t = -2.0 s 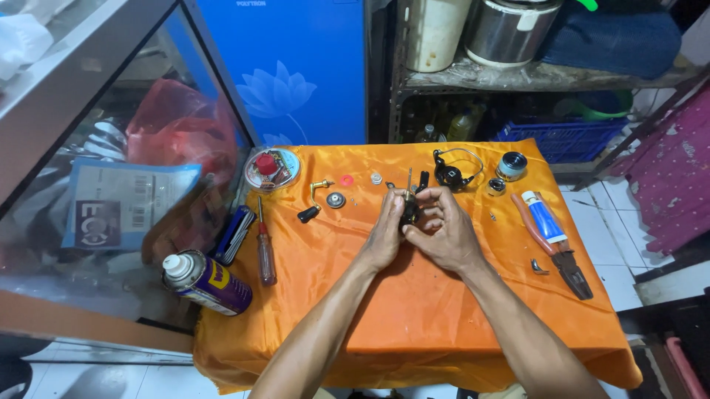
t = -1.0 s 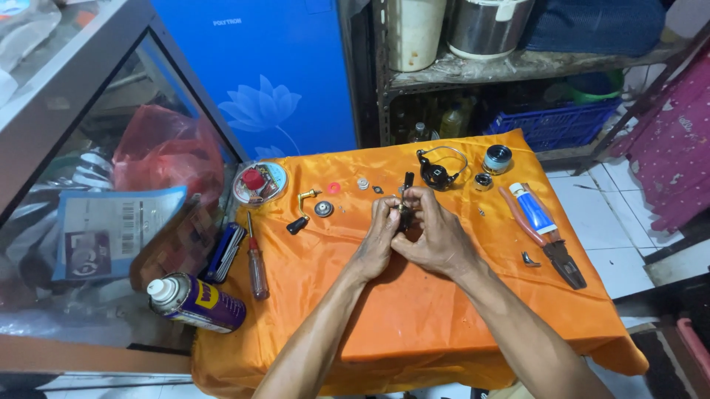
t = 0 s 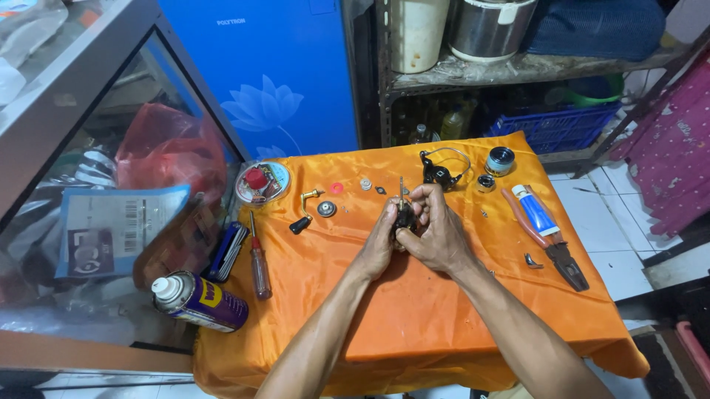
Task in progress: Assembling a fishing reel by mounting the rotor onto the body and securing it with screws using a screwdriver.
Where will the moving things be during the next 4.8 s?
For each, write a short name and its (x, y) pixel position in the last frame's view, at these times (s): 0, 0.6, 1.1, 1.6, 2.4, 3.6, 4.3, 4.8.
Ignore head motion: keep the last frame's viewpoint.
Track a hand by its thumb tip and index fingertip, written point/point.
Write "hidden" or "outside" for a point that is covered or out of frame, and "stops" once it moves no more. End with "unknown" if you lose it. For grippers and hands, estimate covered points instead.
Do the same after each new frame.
black fishing reel body: (403, 216) (406, 219) (388, 218) (370, 213) (370, 209) (382, 218) (381, 221) (378, 222)
black reel side cover: hidden hidden (409, 216) (427, 206) (418, 213) (405, 199) (397, 207) hidden
left hand: (393, 203)/(415, 208) (403, 209)/(416, 209) (372, 197)/(399, 204) (346, 193)/(373, 198) (339, 192)/(371, 195) (372, 196)/(390, 196) (383, 206)/(395, 188) (374, 198)/(396, 190)
right hand: (402, 233)/(414, 196) (403, 236)/(408, 192) (409, 231)/(410, 193) (445, 204)/(428, 185) (434, 209)/(410, 189) (416, 197)/(408, 176) (408, 203)/(406, 180) (383, 226)/(379, 215)

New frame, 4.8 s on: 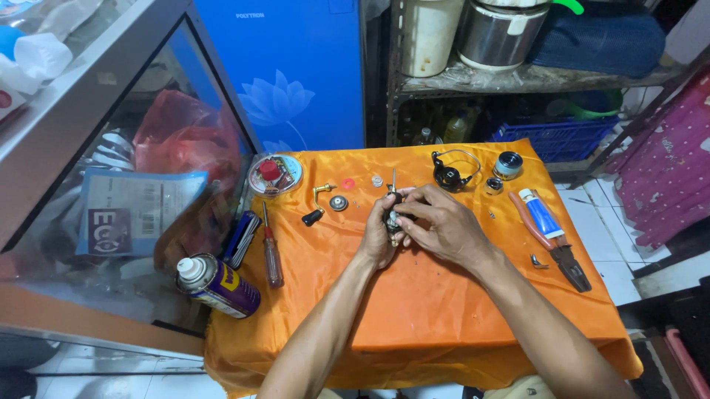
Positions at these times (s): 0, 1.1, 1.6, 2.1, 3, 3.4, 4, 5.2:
left hand: (390, 194)/(410, 188) (393, 199)/(409, 196) (396, 195)/(405, 203) (399, 193)/(406, 204) (395, 193)/(406, 199) (393, 192)/(414, 189) stops
right hand: (401, 220)/(397, 210) (400, 222)/(405, 217) (398, 223)/(406, 212) (399, 222)/(411, 212) (403, 220)/(412, 213) (423, 202)/(423, 194) (422, 204)/(417, 200) (414, 207)/(413, 198)

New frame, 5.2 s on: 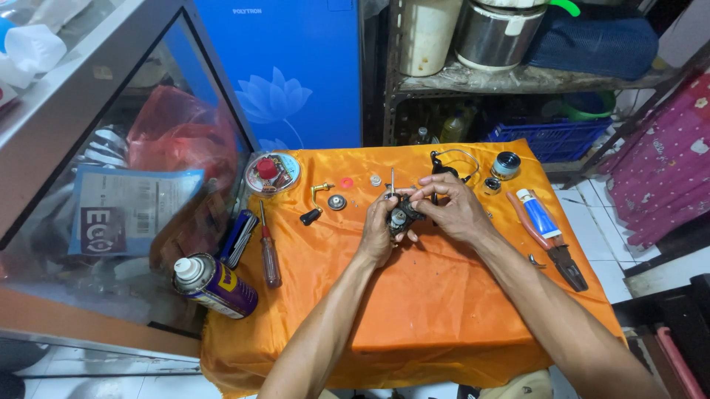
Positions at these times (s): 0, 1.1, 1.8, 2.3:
right hand: (415, 207)/(414, 197) (415, 205)/(420, 183) (405, 211)/(416, 190) (420, 214)/(428, 185)

